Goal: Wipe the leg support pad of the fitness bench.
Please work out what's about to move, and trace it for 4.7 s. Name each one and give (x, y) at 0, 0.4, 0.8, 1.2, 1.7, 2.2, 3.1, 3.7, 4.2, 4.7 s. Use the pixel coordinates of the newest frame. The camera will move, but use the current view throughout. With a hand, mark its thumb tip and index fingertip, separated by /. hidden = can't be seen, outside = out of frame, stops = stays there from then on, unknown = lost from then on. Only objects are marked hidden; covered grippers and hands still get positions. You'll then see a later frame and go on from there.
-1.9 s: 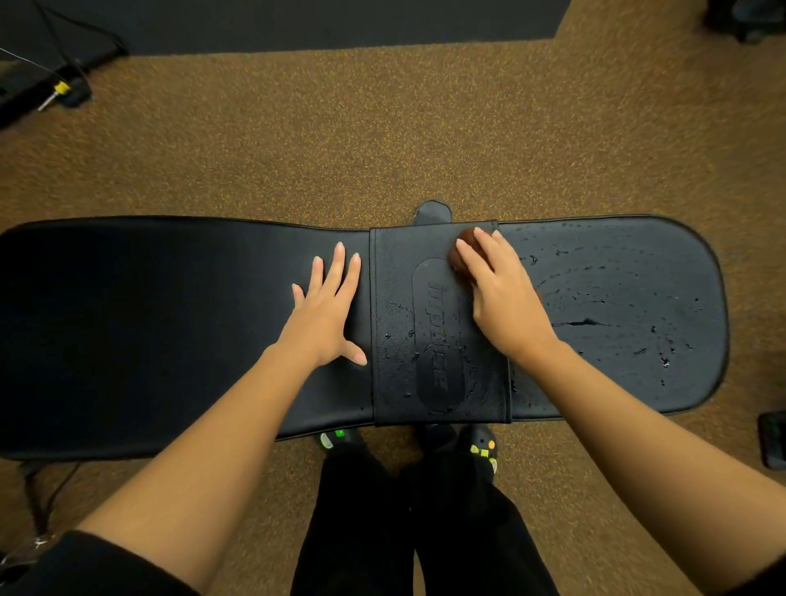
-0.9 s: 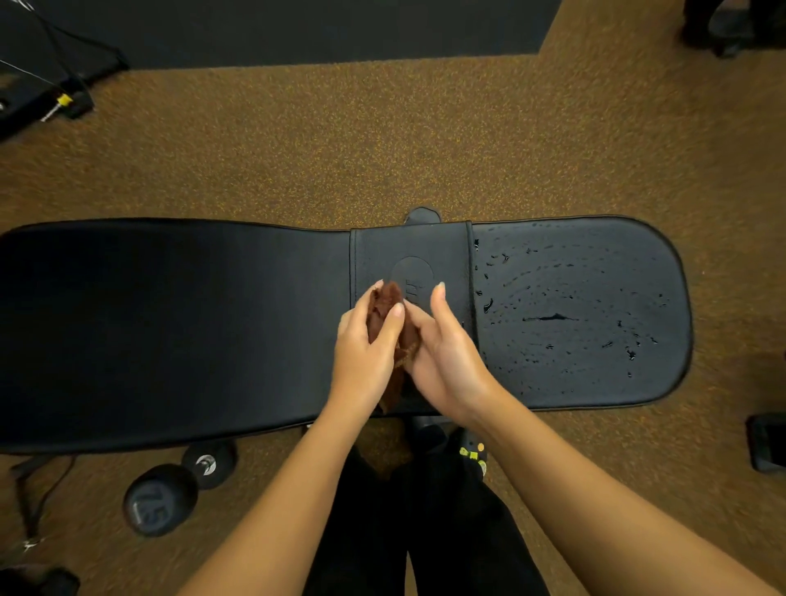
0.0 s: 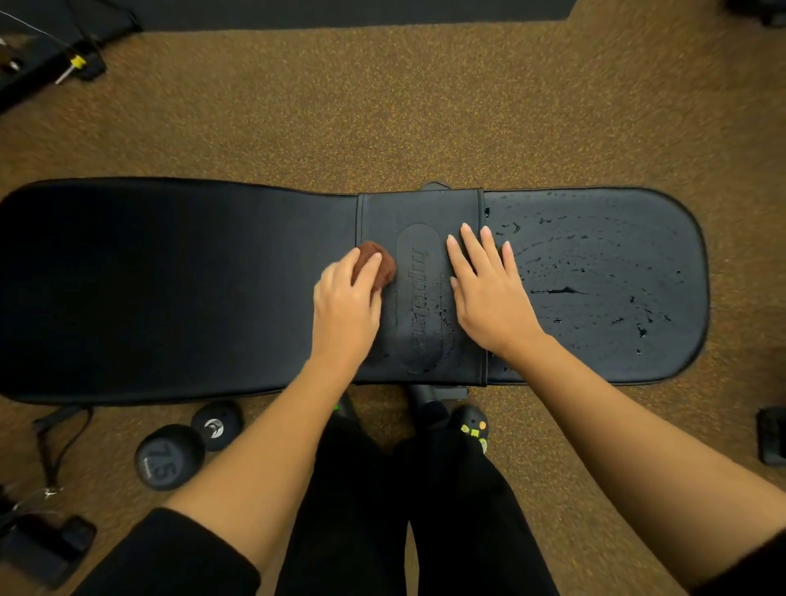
brown towel: (375, 267) (392, 317) (392, 269) (384, 318) (376, 334) (390, 335) (451, 295) (465, 324) (444, 347) (394, 346)
left hand: (372, 295)/(371, 261) (389, 349)/(397, 307) (389, 294)/(395, 259) (379, 345)/(386, 304) (379, 368)/(379, 322) (388, 368)/(392, 322) (451, 323)/(457, 279) (466, 354)/(472, 306) (446, 382)/(445, 332) (410, 366)/(390, 329)
right hand: (457, 278)/(455, 236) (456, 279)/(456, 237) (456, 278)/(456, 236) (455, 279)/(455, 237) (455, 279)/(455, 237) (457, 279)/(455, 235) (482, 264)/(478, 228) (485, 264)/(479, 229) (482, 268)/(479, 230) (480, 278)/(478, 237)

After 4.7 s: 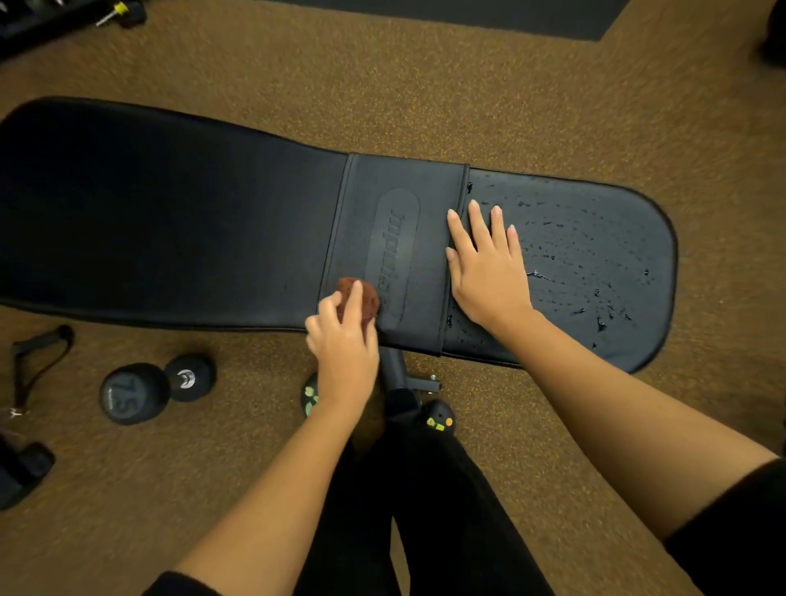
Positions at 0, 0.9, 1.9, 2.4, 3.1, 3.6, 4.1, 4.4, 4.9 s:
brown towel: (356, 302) (283, 292) (475, 295) (486, 293) (478, 318) (513, 299) (539, 304) (566, 313) (593, 318)
left hand: (369, 324)/(355, 285) (291, 296)/(276, 267) (423, 359)/(432, 261) (422, 358)/(432, 262) (422, 358)/(433, 262) (423, 358)/(432, 262) (463, 337)/(437, 244) stops
right hand: (451, 249)/(456, 210) (431, 256)/(453, 219) (451, 326)/(466, 279) (465, 320)/(478, 279) (462, 351)/(475, 308) (485, 331)/(502, 291) (527, 335)/(537, 291) (558, 346)/(567, 302) (582, 346)/(594, 306)

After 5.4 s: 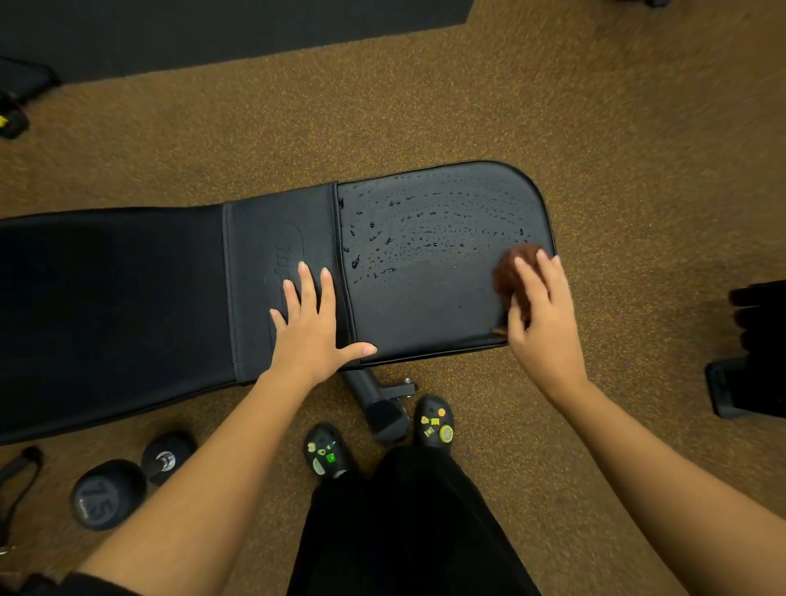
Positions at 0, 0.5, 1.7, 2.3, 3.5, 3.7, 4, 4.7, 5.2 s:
brown towel: (519, 275) (530, 246) (435, 282) (362, 244) (389, 234) (397, 259) (390, 219) (400, 220) (422, 207)
left hand: (377, 345)/(323, 268) (377, 345)/(324, 267) (437, 280)/(442, 257) (373, 264)/(354, 219) (398, 267)/(382, 229) (401, 296)/(389, 253) (397, 238)/(379, 199) (405, 244)/(389, 204) (437, 229)/(440, 179)
right hand: (515, 302)/(518, 259) (528, 266)/(534, 226) (445, 260)/(431, 253) (470, 251)/(491, 214) (471, 258)/(491, 219) stops

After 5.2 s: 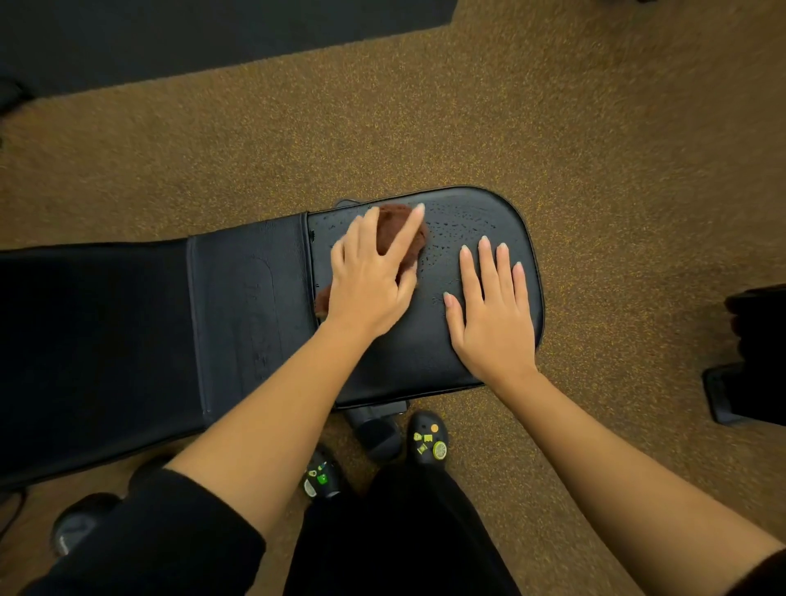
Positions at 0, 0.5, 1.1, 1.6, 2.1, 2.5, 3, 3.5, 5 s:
brown towel: (395, 240) (350, 219) (336, 217) (365, 282) (439, 288) (438, 261) (486, 223) (422, 220) (424, 285)
left hand: (412, 262)/(413, 210) (359, 239)/(359, 199) (348, 234)/(342, 191) (383, 309)/(374, 265) (446, 302)/(443, 256) (415, 233)/(437, 231) (401, 257)/(379, 220) (337, 274)/(292, 237) (338, 279)/(294, 238)
right hand: (452, 290)/(471, 248) (451, 291)/(471, 248) (451, 291)/(470, 248) (451, 291)/(470, 249) (480, 272)/(480, 243) (500, 278)/(482, 266) (467, 207)/(507, 162) (406, 219)/(424, 176) (424, 296)/(428, 241)

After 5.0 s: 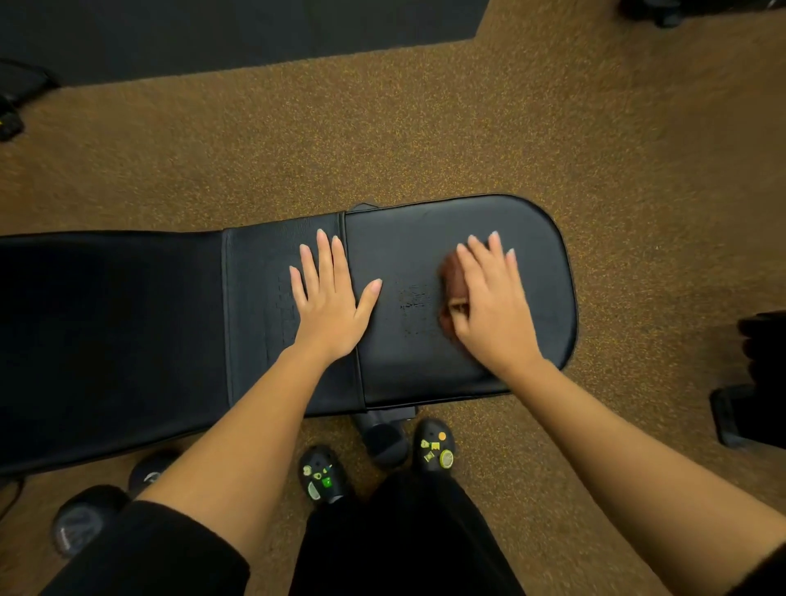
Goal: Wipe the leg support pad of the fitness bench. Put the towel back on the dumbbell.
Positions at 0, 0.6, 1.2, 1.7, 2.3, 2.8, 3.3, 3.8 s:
brown towel: (459, 290) (496, 315) (397, 365) (275, 377) outside outside outside (81, 535)
left hand: (374, 280)/(331, 237) (369, 277)/(333, 236) (343, 321)/(339, 292) (259, 417)/(266, 401) outside outside outside outside
right hand: (458, 301)/(466, 246) (494, 282)/(511, 244) (385, 353)/(378, 312) (260, 329)/(264, 321) outside outside outside (65, 537)/(81, 507)

